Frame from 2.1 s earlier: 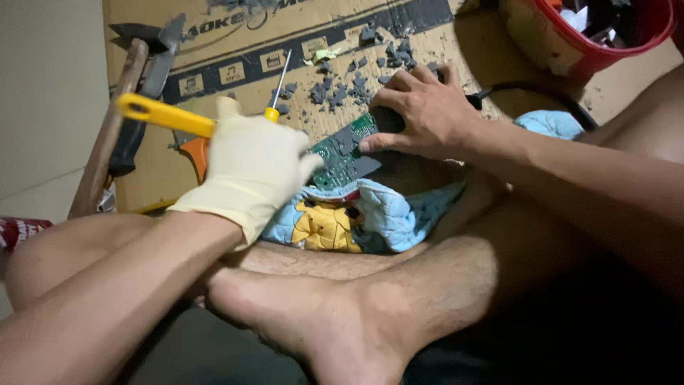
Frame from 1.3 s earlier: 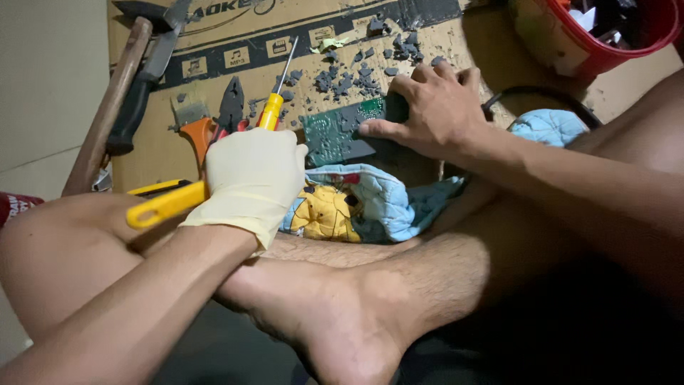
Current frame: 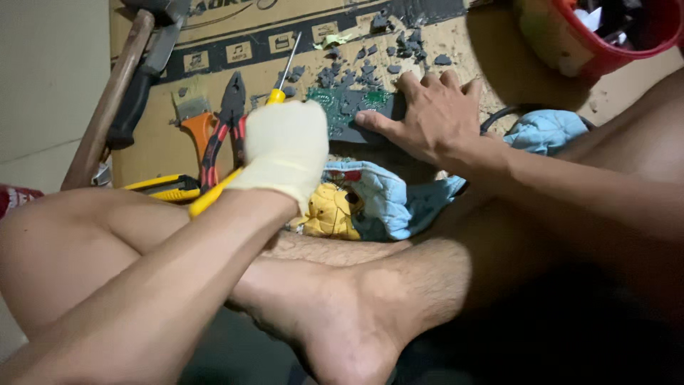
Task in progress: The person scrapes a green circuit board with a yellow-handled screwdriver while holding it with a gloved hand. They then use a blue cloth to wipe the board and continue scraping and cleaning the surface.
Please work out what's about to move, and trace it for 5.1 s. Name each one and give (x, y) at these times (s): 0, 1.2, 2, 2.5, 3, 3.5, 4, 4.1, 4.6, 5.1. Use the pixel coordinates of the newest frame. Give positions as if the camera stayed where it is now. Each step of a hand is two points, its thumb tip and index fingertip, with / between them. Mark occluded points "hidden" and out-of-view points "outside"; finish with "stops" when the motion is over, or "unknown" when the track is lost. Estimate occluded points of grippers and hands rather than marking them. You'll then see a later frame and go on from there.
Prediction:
yellow-handled scraper knife: (216, 192) (180, 185) (144, 209) (186, 214) (190, 193) (188, 165) (174, 156) (174, 152) (171, 153) (170, 156)
green circuit board with gray coating: (369, 115) (370, 113) (371, 115) (372, 114) (373, 115) (370, 123) stops
left hand: (298, 131)/(307, 135) (296, 118)/(296, 133) (293, 143)/(293, 160) (288, 134)/(287, 130) (297, 128)/(294, 129) (299, 106)/(292, 121) (310, 121)/(282, 138) (308, 116)/(290, 127) (305, 117)/(290, 126) (311, 128)/(289, 136)
right hand: (355, 116)/(404, 97) (356, 111)/(401, 95) (356, 110)/(402, 101) (356, 109)/(403, 97) (356, 112)/(402, 99) (356, 129)/(395, 98) (354, 137)/(395, 101) stops

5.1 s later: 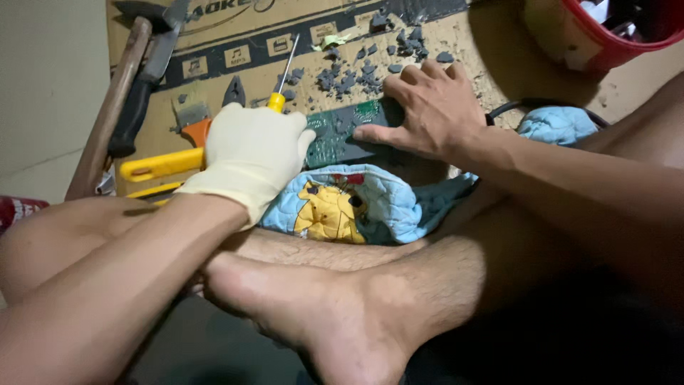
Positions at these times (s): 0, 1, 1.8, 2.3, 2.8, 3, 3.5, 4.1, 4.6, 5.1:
yellow-handled scraper knife: (171, 164) (186, 183) (180, 184) (242, 162) (300, 141) (322, 134) (323, 128) (170, 206) (167, 187) (183, 214)
left hand: (312, 131)/(290, 139) (314, 124)/(295, 131) (306, 131)/(290, 150) (318, 143)/(305, 163) (316, 138)/(305, 154) (320, 133)/(297, 156) (327, 126)/(302, 144) (313, 140)/(299, 154) (312, 139)/(293, 150) (321, 153)/(303, 158)

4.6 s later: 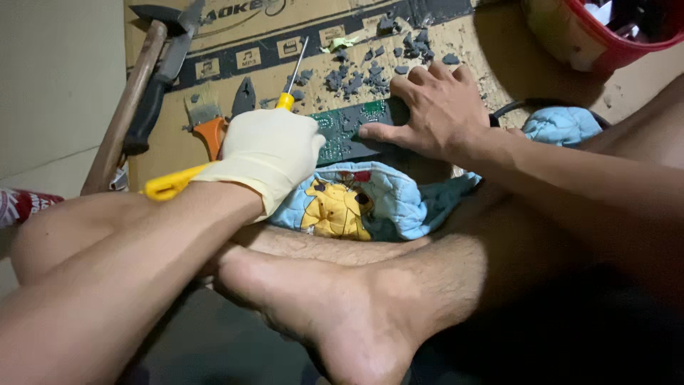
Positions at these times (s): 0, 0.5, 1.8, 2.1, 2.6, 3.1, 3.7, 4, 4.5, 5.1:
yellow-handled scraper knife: (180, 182) (194, 209) (182, 212) (185, 211) (157, 176) (203, 222) (157, 218) (163, 206) (166, 225) (155, 161)
left hand: (321, 137)/(302, 148) (329, 151)/(311, 157) (324, 144)/(308, 153) (326, 141)/(308, 153) (320, 152)/(294, 164) (311, 148)/(315, 153) (289, 134)/(279, 155) (297, 132)/(277, 154) (296, 134)/(278, 152) (303, 137)/(280, 140)

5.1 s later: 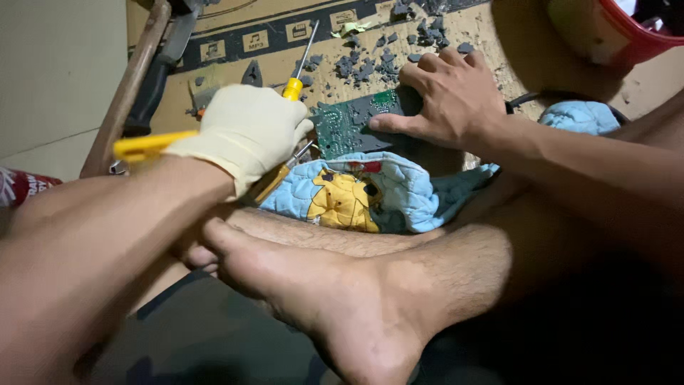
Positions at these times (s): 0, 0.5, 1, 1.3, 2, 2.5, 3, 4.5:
yellow-handled scraper knife: (157, 143) (147, 157) (184, 194) (175, 193) (190, 206) (198, 210) (155, 217) hidden
green circuit board with gray coating: (385, 118) (385, 118) (384, 116) (384, 117) (385, 116) (385, 117) (390, 129) (403, 110)
left hand: (311, 124)/(287, 126) (310, 120)/(288, 136) (310, 117)/(290, 125) (305, 121)/(288, 130) (319, 130)/(297, 147) (321, 131)/(302, 150) (288, 125)/(281, 122) (336, 111)/(334, 114)
right hand: (373, 128)/(410, 89) (373, 129)/(406, 88) (374, 127)/(407, 84) (375, 127)/(403, 80) (374, 126)/(407, 85) (375, 127)/(407, 84) (417, 151)/(382, 97) (366, 146)/(396, 88)

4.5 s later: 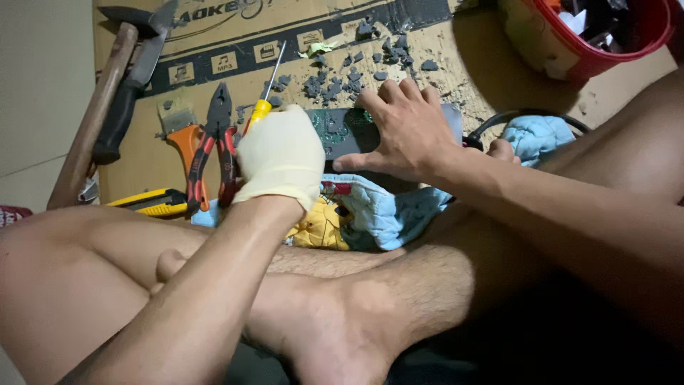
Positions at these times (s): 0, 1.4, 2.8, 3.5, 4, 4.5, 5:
yellow-handled scraper knife: hidden hidden (177, 154) (164, 127) (163, 133) (180, 171) (176, 185)
left hand: (304, 134)/(304, 135) (286, 121)/(286, 130) (283, 115)/(288, 118) (286, 117)/(296, 123) (282, 115)/(288, 124) (285, 111)/(287, 129) (279, 115)/(282, 132)

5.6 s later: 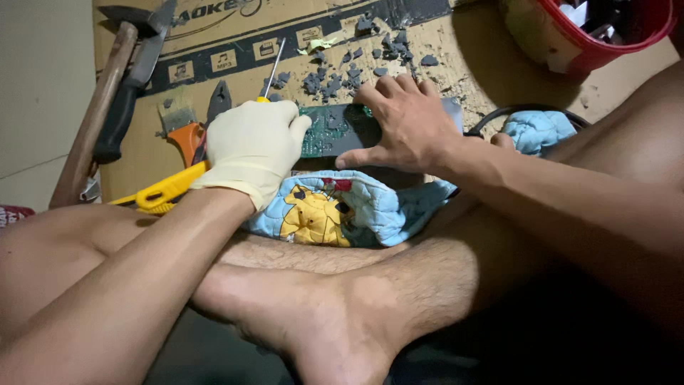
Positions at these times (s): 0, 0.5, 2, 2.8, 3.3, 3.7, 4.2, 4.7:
yellow-handled scraper knife: (176, 185) (156, 152) (167, 180) (113, 218) (136, 227) (160, 206) (160, 206) hidden
green circuit board with gray coating: (363, 128) (362, 135) (359, 139) (357, 138) (354, 123) (363, 138) (388, 116) (354, 123)
wooden-handled screwdriver: (245, 195) (245, 195) (245, 195) (245, 195) (245, 195) (260, 180) (226, 153) (205, 156)
left hand: (300, 115)/(290, 130) (312, 132)/(286, 140) (302, 125)/(280, 145) (251, 122)/(236, 140) (242, 147)/(232, 135) (267, 178)/(262, 181) (258, 157)/(267, 158) (242, 146)/(260, 136)
right hand: (337, 164)/(361, 104) (346, 174)/(357, 108) (347, 175)/(357, 110) (350, 163)/(360, 113) (364, 137)/(366, 123) (361, 168)/(359, 112) (368, 80)/(387, 95) (379, 112)/(341, 101)

